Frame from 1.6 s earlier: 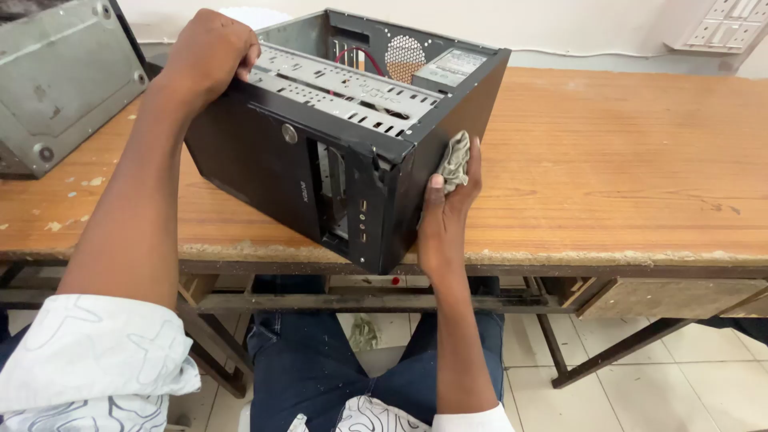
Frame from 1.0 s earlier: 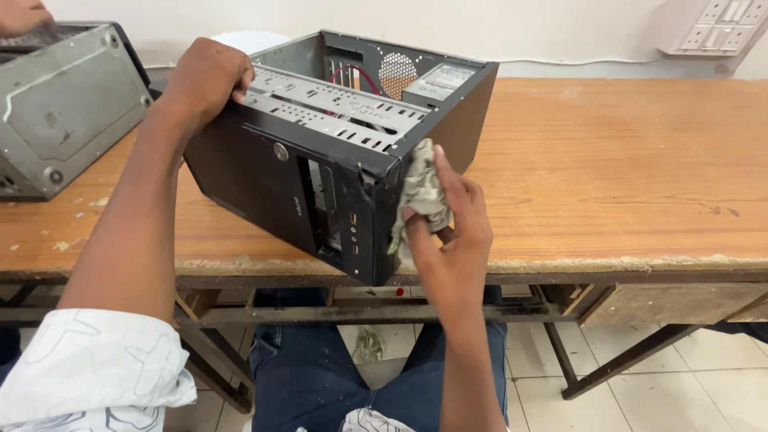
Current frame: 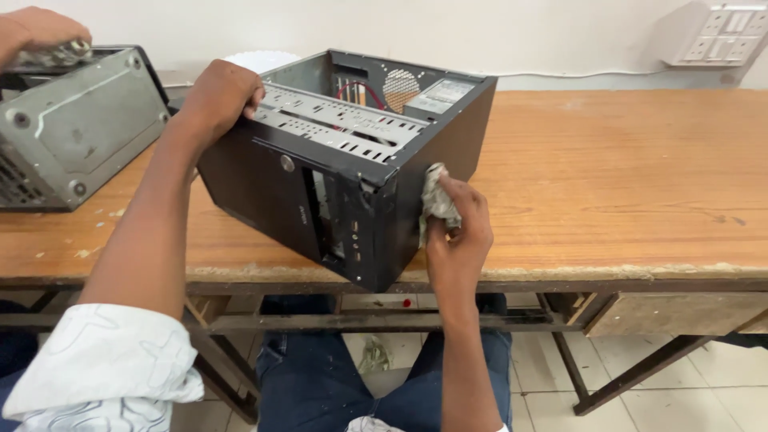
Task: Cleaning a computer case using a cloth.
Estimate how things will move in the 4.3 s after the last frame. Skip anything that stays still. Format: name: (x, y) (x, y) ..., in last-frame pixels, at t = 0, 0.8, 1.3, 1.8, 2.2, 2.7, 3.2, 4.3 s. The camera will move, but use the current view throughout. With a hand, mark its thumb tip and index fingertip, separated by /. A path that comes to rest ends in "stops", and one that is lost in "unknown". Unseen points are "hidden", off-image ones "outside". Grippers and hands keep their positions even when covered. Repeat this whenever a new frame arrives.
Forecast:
crumpled beige cloth: (437, 202) (417, 201) (439, 201) (413, 191) (415, 189) (396, 199) (460, 81) (458, 96)
left hand: (255, 85)/(253, 108) (252, 86)/(251, 109) (251, 93)/(249, 106) (248, 88)/(248, 112) (246, 82)/(250, 108) (249, 80)/(248, 104) (255, 106)/(253, 116) (203, 52)/(224, 80)
right hand: (438, 220)/(441, 178) (406, 221)/(406, 221) (427, 211)/(432, 197) (393, 229)/(406, 208) (406, 210)/(432, 160) (386, 219)/(399, 165) (477, 79)/(471, 41) (465, 96)/(448, 98)

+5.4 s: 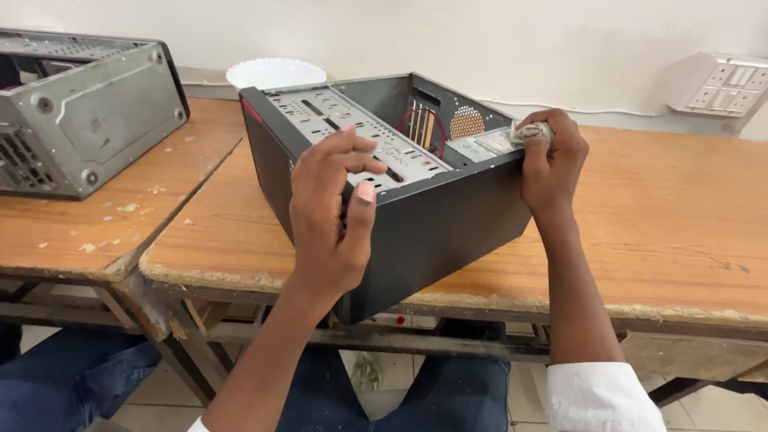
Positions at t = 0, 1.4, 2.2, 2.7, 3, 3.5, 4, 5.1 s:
black open computer case: (390, 186) (418, 157) (414, 154) (420, 161) (422, 156) (419, 159) (409, 154) (416, 156)
crumpled beige cloth: (530, 133) (383, 122) (516, 122) (352, 124) (359, 124) (519, 128) (501, 123) (421, 131)
left hand: (365, 183)/(377, 170) (322, 116)/(315, 113) (332, 111)/(330, 121) (331, 109)/(326, 123) (330, 108)/(328, 120) (338, 113)/(336, 128) (337, 110)/(334, 124) (326, 109)/(327, 126)
right hand: (539, 136)/(525, 131) (382, 126)/(386, 116) (502, 112)/(514, 124) (337, 110)/(359, 123) (345, 110)/(364, 118) (506, 118)/(516, 127) (487, 112)/(498, 122) (405, 119)/(423, 127)

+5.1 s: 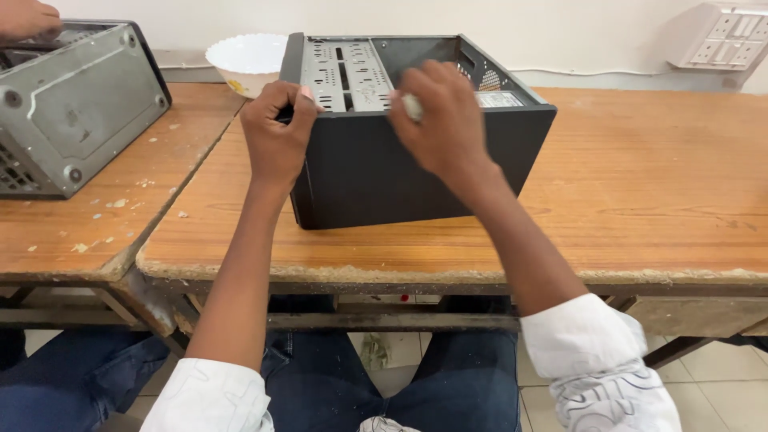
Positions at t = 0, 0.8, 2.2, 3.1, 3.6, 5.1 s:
crumpled beige cloth: (412, 106) (337, 109) (387, 112) (522, 109) (519, 109) (509, 112)
left hand: (306, 88)/(309, 107) (303, 88)/(305, 102) (312, 100)/(300, 120) (280, 95)/(291, 109) (295, 86)/(301, 113) (283, 93)/(298, 113)
right hand: (394, 94)/(413, 102) (328, 92)/(343, 97) (377, 99)/(391, 99) (509, 94)/(516, 102) (512, 104)/(515, 104) (499, 109)/(505, 104)

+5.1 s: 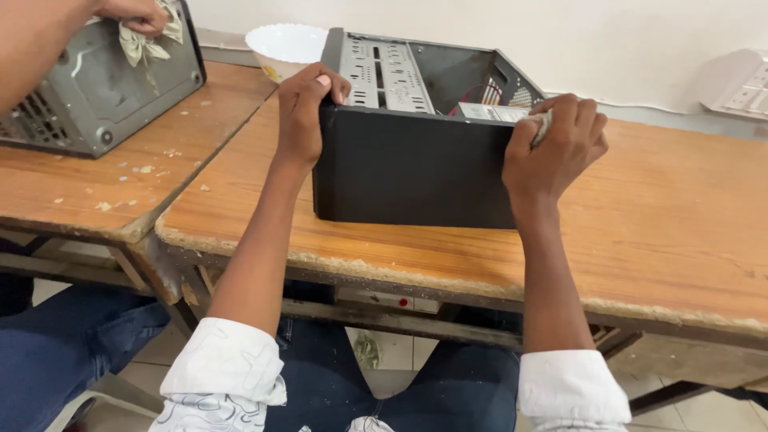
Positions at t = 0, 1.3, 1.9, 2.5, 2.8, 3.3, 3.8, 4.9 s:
black open computer case: (426, 134) (437, 139) (438, 135) (441, 137) (445, 136) (442, 144) (434, 134) (428, 138)
crumpled beige cloth: (540, 126) (574, 169) (556, 194) (563, 188) (565, 182) (488, 119) (500, 108) (540, 114)
right hand: (531, 122)/(537, 118) (565, 160)/(590, 157) (553, 181)/(569, 184) (558, 179)/(575, 179) (563, 170)/(578, 174) (480, 118)/(497, 106) (486, 105)/(504, 105) (527, 107)/(545, 115)

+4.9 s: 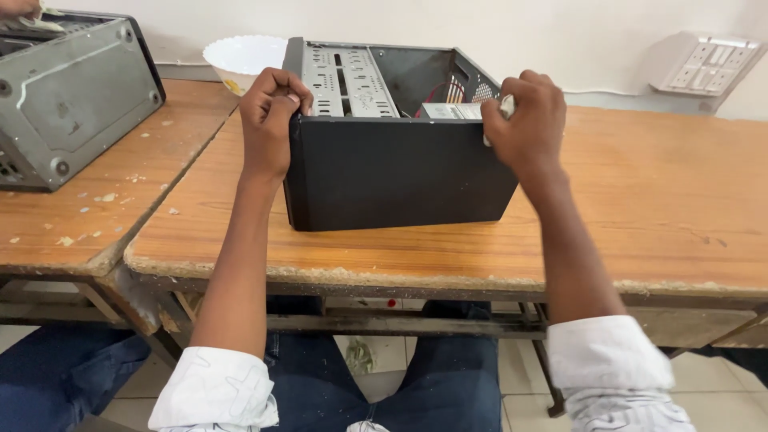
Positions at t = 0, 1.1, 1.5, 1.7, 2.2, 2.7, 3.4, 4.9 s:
crumpled beige cloth: (504, 109) (325, 110) (494, 107) (509, 107) (446, 106) (347, 107) (516, 113) (505, 110)
right hand: (491, 103)/(509, 110) (308, 105)/(327, 102) (484, 103)/(493, 108) (498, 100)/(507, 105) (428, 97)/(440, 99) (327, 99)/(345, 99) (506, 105)/(521, 113) (492, 103)/(504, 117)

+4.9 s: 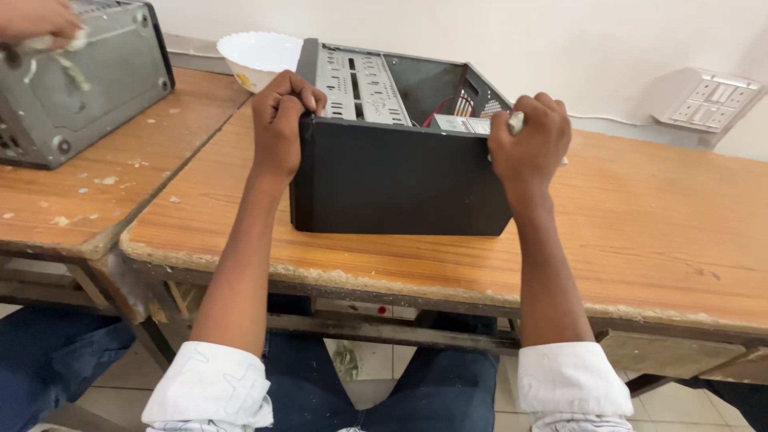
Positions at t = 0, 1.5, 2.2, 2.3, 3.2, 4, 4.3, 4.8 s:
black open computer case: (403, 144) (413, 155) (416, 155) (414, 143) (413, 142) (407, 141) (407, 141) (411, 150)
crumpled beige cloth: (516, 122) (317, 222) (383, 130) (364, 144) (334, 145) (386, 206) (446, 184) (468, 202)
right hand: (504, 115)/(515, 128) (334, 236)/(315, 231) (383, 151)/(375, 132) (369, 171)/(363, 164) (344, 152)/(332, 147) (406, 222)/(388, 222) (470, 193)/(454, 182) (493, 206)/(483, 194)

